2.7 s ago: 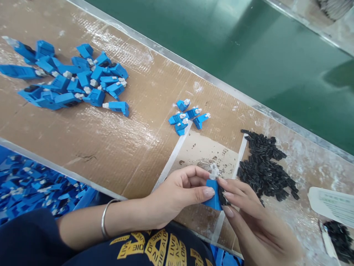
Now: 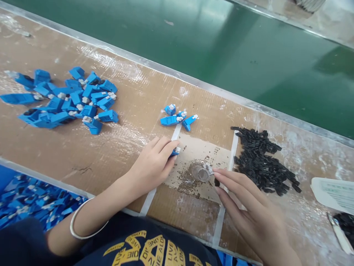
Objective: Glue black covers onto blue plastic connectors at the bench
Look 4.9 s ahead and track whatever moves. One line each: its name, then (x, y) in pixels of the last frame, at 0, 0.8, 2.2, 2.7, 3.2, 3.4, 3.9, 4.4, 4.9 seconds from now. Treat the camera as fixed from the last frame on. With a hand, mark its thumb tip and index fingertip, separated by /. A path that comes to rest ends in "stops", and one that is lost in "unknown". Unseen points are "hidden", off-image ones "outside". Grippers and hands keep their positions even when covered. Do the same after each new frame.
blue plastic connector: (174, 151) (184, 169) (195, 194) (101, 119) (96, 141) stops
blue plastic connector: (170, 120) (170, 120) (170, 120) (170, 120) (170, 120) (177, 119) (165, 139) (180, 177) (180, 177)
small black cover: (217, 181) (206, 178) hidden hidden hidden hidden hidden hidden hidden
left hand: (173, 154)/(181, 145) (186, 172)/(199, 165) (200, 196)/(205, 178) (100, 124)/(116, 116) (162, 130)/(164, 120) (174, 125)/(174, 120) (169, 143)/(168, 139) (183, 183)/(182, 178) (183, 182)/(183, 178)
right hand: (221, 187)/(213, 176) (212, 182)/(202, 172) (198, 231)/(198, 195) (238, 182)/(235, 171) (240, 180)/(232, 172) (242, 180)/(233, 174) (241, 184)/(231, 171) (236, 181)/(231, 175) (220, 185)/(216, 179)

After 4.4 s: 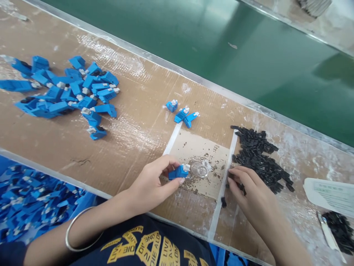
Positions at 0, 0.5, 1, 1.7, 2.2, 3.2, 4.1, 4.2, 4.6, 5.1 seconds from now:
blue plastic connector: (179, 172) (179, 172) (179, 173) (199, 187) (203, 191) (138, 126) (94, 120) stops
blue plastic connector: (171, 106) (171, 106) (171, 106) (171, 106) (171, 106) (171, 106) (169, 109) (166, 112) (161, 131) (160, 133)
small black cover: hidden (216, 178) (204, 173) (226, 191) (217, 190) (140, 121) hidden hidden hidden hidden
left hand: (182, 178)/(181, 173) (182, 176)/(182, 173) (181, 177)/(182, 172) (207, 190)/(198, 182) (211, 191)/(203, 184) (138, 125)/(144, 125) (169, 108)/(177, 106) (167, 112)/(175, 111) (163, 134)/(169, 128) (162, 135)/(167, 130)
right hand: (233, 178)/(228, 172) (218, 181)/(214, 175) (208, 178)/(202, 170) (230, 197)/(233, 179) (222, 198)/(226, 182) (230, 178)/(232, 167) (235, 172)/(230, 163) (235, 171)/(232, 162) (240, 167)/(232, 166) (234, 168)/(232, 167)

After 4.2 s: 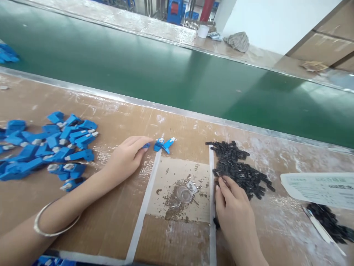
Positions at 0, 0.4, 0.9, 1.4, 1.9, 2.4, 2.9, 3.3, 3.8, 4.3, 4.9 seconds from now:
blue plastic connector: (147, 146) (144, 165) (143, 168) (160, 201) (167, 210) (178, 220) (184, 227) (178, 223) (103, 166) (91, 166) (91, 166)
blue plastic connector: (158, 145) (158, 145) (158, 145) (158, 145) (158, 145) (158, 145) (158, 145) (158, 145) (158, 145) (158, 145) (145, 158)
small black cover: hidden hidden hidden (211, 199) (188, 198) (198, 224) (197, 225) hidden hidden hidden hidden
left hand: (146, 147)/(154, 143) (146, 168)/(151, 161) (145, 170)/(149, 163) (161, 202)/(169, 185) (167, 212)/(174, 190) (180, 226)/(185, 189) (186, 233)/(190, 204) (180, 226)/(183, 209) (105, 164)/(118, 157) (150, 160)/(150, 149) (148, 153)/(154, 152)
right hand: (219, 189)/(216, 179) (222, 184)/(217, 184) (218, 186)/(217, 184) (214, 202)/(209, 190) (196, 201)/(183, 193) (204, 229)/(201, 209) (202, 232)/(196, 232) (188, 252)/(180, 224) (222, 182)/(217, 172) (219, 180)/(210, 175) (215, 195)/(209, 189)

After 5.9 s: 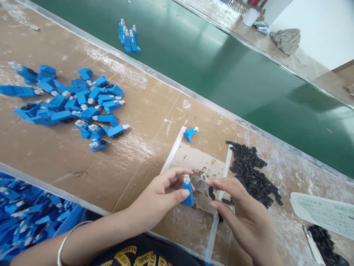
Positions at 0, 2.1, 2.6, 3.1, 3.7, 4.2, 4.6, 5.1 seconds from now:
blue plastic connector: (190, 134) (190, 134) (190, 134) (190, 134) (190, 134) (199, 140) (203, 153) (178, 190)
bunch of blue connectors: (129, 38) (129, 38) (176, 50) (198, 120) (191, 129) (179, 131) stops
small black cover: hidden hidden hidden hidden hidden hidden (220, 158) (218, 187)
left hand: (193, 192)/(193, 176) (155, 75)/(146, 45) (172, 54)/(167, 49) (190, 115)/(189, 116) (190, 137)/(191, 133) (195, 144)/(197, 137) (201, 156)/(204, 153) (185, 193)/(183, 183)

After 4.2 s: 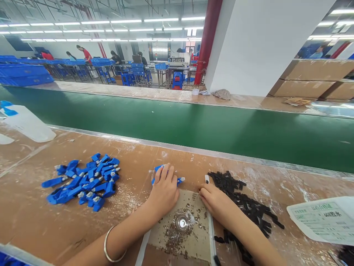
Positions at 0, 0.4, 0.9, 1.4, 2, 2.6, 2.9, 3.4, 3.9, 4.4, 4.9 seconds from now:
blue plastic connector: (179, 180) (180, 192) (155, 232) (148, 231) (157, 238) (159, 238) (157, 237) (126, 197) (116, 184) stops
small black cover: hidden (203, 193) (192, 218) (179, 225) (186, 225) (181, 235) (155, 212) (130, 191) hidden hidden hidden
small black cover: hidden hidden hidden hidden hidden hidden hidden hidden hidden (188, 221) (182, 227)
left hand: (176, 185)/(177, 178) (177, 194)/(181, 191) (161, 229)/(168, 226) (159, 230)/(168, 225) (170, 236)/(178, 230) (173, 232)/(175, 228) (171, 231)/(174, 231) (128, 199)/(131, 192) (154, 195)/(154, 188) (156, 193)/(157, 190) (157, 193)/(158, 191)
right hand: (201, 196)/(201, 200) (202, 195)/(198, 193) (195, 221)/(187, 212) (187, 230)/(176, 220) (191, 231)/(188, 217) (184, 240)/(179, 237) (183, 251)/(171, 240) (207, 188)/(203, 182) (203, 187)/(203, 187) (193, 226)/(183, 219) (188, 229)/(173, 218)

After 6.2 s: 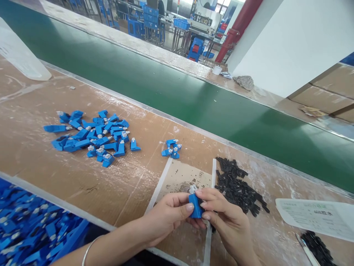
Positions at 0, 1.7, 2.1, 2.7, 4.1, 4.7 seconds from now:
blue plastic connector: (195, 205) hidden (136, 131) stops
blue plastic connector: (166, 152) hidden hidden (163, 152) (200, 207) (195, 204)
small black cover: hidden hidden hidden (201, 186) (210, 205) (202, 206)

